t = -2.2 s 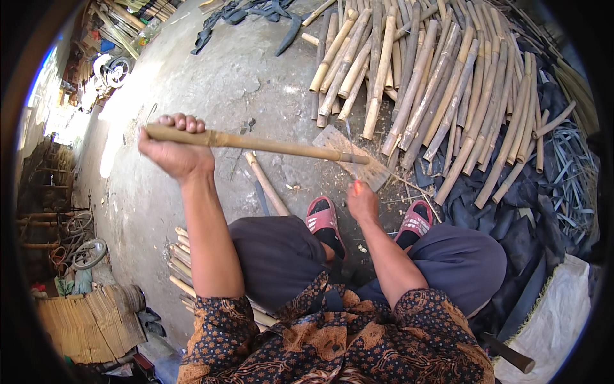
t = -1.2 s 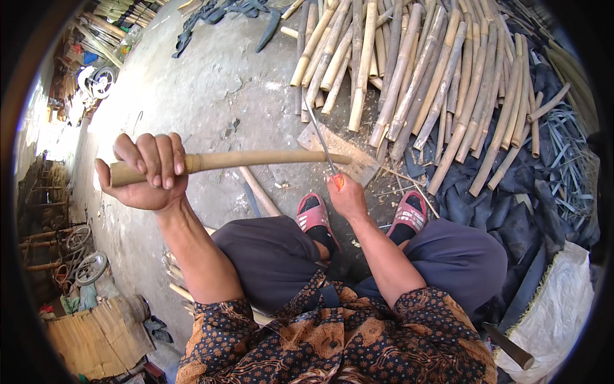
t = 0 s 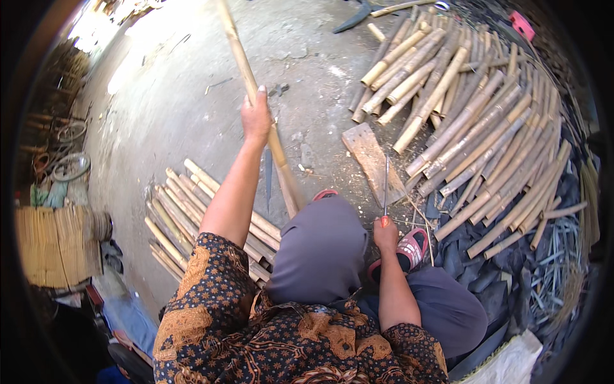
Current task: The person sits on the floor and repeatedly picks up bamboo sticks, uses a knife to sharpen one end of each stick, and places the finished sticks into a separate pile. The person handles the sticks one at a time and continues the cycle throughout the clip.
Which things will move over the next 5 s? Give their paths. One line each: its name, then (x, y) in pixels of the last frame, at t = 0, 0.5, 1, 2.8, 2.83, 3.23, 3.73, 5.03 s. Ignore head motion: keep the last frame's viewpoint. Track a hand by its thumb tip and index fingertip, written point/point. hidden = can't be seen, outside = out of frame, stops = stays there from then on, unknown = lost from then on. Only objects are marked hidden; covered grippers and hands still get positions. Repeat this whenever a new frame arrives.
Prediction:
machete with orange handle: (386, 190) (387, 193) (391, 177) (382, 196) stops
slender tan bamboo stick: (257, 106) (279, 188) (205, 205) hidden hidden hidden hidden hidden
pale bamboo stick: (288, 192) (286, 181) (210, 204) hidden hidden hidden hidden hidden
tan bamboo stick: (497, 184) (497, 184) hidden (493, 189) (493, 190) (494, 182) (456, 166) (529, 188)
left hand: (265, 93)/(270, 102) (297, 194)/(277, 194) (216, 195)/(198, 199) (253, 219)/(240, 214) (254, 218)/(242, 213) (243, 190)/(239, 188) (387, 186)/(396, 141) (419, 209)/(431, 175)
right hand: (377, 218)/(381, 222) (379, 222)/(383, 226) (385, 213)/(380, 217) (464, 206)/(485, 217) (464, 206)/(485, 218) (462, 208)/(462, 216) (447, 155)/(419, 146) (496, 179)/(504, 185)

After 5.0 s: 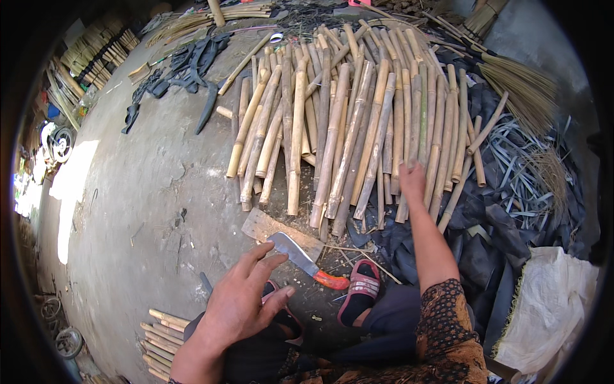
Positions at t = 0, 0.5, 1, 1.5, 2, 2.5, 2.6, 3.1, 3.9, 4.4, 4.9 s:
white-mottled bamboo stick: (350, 140) (352, 129) (417, 121) (421, 134) (421, 134) (421, 134) (421, 134) (421, 134) (421, 134) hidden hidden
gray-brown bamboo stick: (358, 154) (358, 154) (358, 154) (356, 144) (397, 127) (437, 140) (437, 140) (437, 140) hidden hidden hidden
pair of pinkish-tan bamboo sticks: (331, 144) (331, 144) (331, 144) (331, 144) (331, 144) (331, 144) (329, 148) (361, 144) (436, 139) stops
thin brown bamboo stick: hidden hidden hidden hidden hidden hidden hidden (329, 163) (328, 159) (407, 120) (403, 129)
left hand: (289, 293)/(282, 258) (273, 292)/(266, 258) (273, 298)/(267, 264) (281, 293)/(276, 260) (279, 299)/(272, 267) (283, 298)/(279, 265) (282, 298)/(278, 265) (282, 299)/(276, 266) (283, 296)/(278, 266) (277, 302)/(271, 271) (283, 296)/(277, 264)
right hand: (397, 166)/(410, 162) (337, 198)/(352, 193) (404, 184)/(417, 185) (340, 214)/(352, 208) (385, 202)/(391, 205) (324, 189)/(353, 179) (314, 197)/(347, 184) (349, 203)/(368, 194) (325, 209)/(334, 205) (401, 162)/(417, 157) (313, 183)/(327, 180)

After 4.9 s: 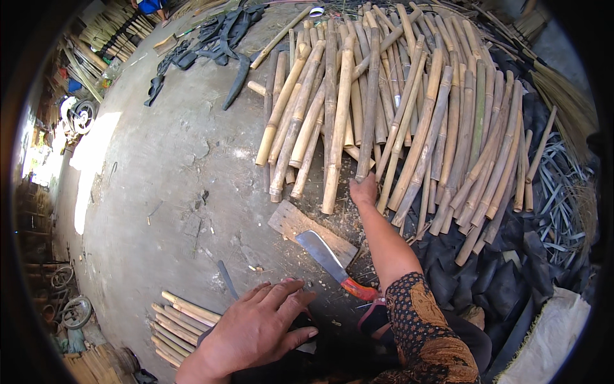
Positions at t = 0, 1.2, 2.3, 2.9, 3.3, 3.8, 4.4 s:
machete with orange handle: (331, 264) (331, 264) (254, 249) (230, 255) (261, 265) (261, 246) (319, 242)
dark gray bamboo stick: (370, 106) (196, 242) (198, 271) (205, 281) (210, 278) (216, 273) (215, 259)
left hand: (314, 332)/(311, 295) (79, 267)/(95, 245) (89, 307)/(100, 299) (87, 332)/(105, 323) (87, 326)/(111, 332) (81, 322)/(103, 317) (74, 291)/(94, 287)
right hand: (352, 178)/(368, 175) (353, 242)/(368, 230) (252, 302)/(264, 299) (249, 312)/(260, 308) (261, 314)/(272, 312) (289, 292)/(296, 290) (332, 279)/(338, 281)

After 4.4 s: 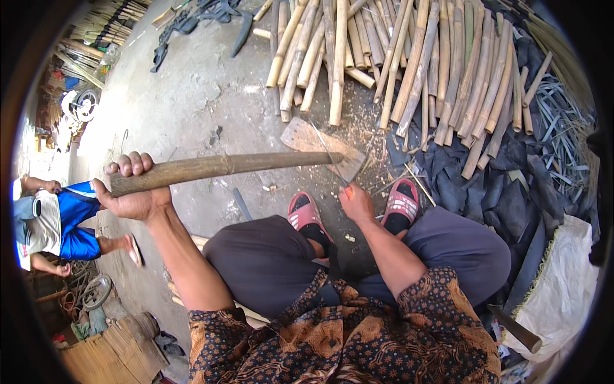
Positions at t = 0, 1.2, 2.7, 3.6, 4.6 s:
machete with orange handle: (329, 156) (336, 160) (345, 173) stops
dark gray bamboo stick: (230, 165) (237, 165) (211, 248) (217, 250) (199, 239)
thick yellow bamboo stick: (339, 58) (339, 58) (341, 49) (493, 54) (493, 54)
olive-brown bamboo stick: hidden hidden (330, 45) (330, 45) (320, 73)
left hand: (91, 185)/(113, 170) (87, 176)/(115, 175) (223, 260)/(215, 268) (239, 257)/(225, 269) (261, 170)/(254, 156)
right hand: (343, 188)/(349, 192) (347, 186)/(352, 189) (333, 116)/(344, 112) (414, 67)/(424, 66) (314, 122)/(314, 124)

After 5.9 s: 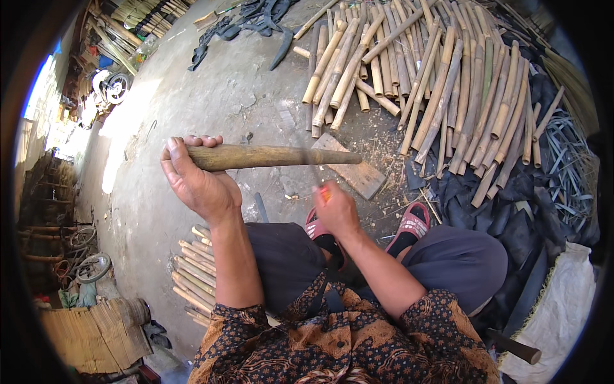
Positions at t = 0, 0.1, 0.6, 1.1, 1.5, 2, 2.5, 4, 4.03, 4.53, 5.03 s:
machete with orange handle: (307, 154) (336, 153) (292, 148) (324, 146) (300, 149) (302, 152) (320, 148) (308, 149) (318, 143) (320, 150) (352, 148)
olive-brown bamboo stick: (269, 156) (268, 160) (271, 164) (277, 167) (277, 167) (273, 171) (275, 167) (278, 169) (276, 168) (279, 166) (283, 168)
left hand: (173, 142)/(181, 141) (165, 152)/(179, 148) (154, 166)/(176, 162) (150, 178)/(179, 168) (143, 180)/(175, 164) (142, 184)/(178, 174) (141, 179)/(174, 164) (140, 178)/(173, 163) (140, 175)/(173, 161) (144, 178)/(175, 160) (144, 170)/(179, 163)
right hand: (320, 189)/(328, 190) (329, 186)/(337, 189) (322, 185)/(330, 185) (333, 184)/(339, 184) (330, 188)/(336, 188) (323, 193)/(331, 194) (332, 188)/(338, 190) (329, 187)/(336, 189) (328, 187)/(334, 189) (327, 194)/(334, 196) (345, 187)/(351, 191)

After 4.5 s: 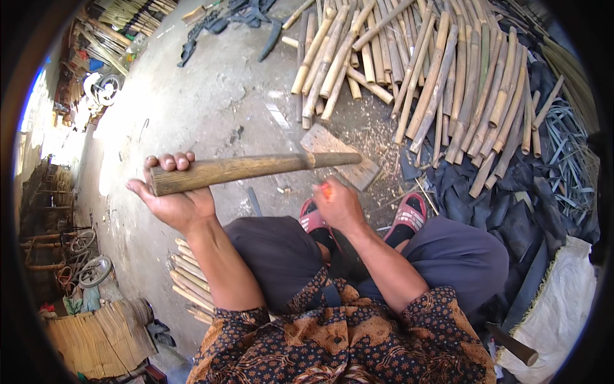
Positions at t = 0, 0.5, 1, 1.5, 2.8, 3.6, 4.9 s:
machete with orange handle: (299, 149) (331, 146) (348, 162) (317, 126) (317, 126) (355, 165) (248, 143)
olive-brown bamboo stick: (261, 166) (263, 169) (249, 133) (204, 179) (241, 200) stops
light yellow bamboo stick: (345, 46) (345, 46) (345, 46) (345, 46) (353, 128) (234, 131) (233, 180)
left hand: (128, 187)/(156, 167) (127, 179)/(159, 170) (210, 120)/(221, 104) (200, 168)/(206, 175) (282, 159)/(286, 164) (143, 98)/(149, 102) (108, 207)/(135, 199)
right hand: (318, 189)/(325, 190) (336, 181)/(342, 184) (369, 194)/(375, 196) (370, 151)/(387, 148) (348, 172)/(352, 173) (360, 209)/(376, 196) (304, 186)/(314, 190)

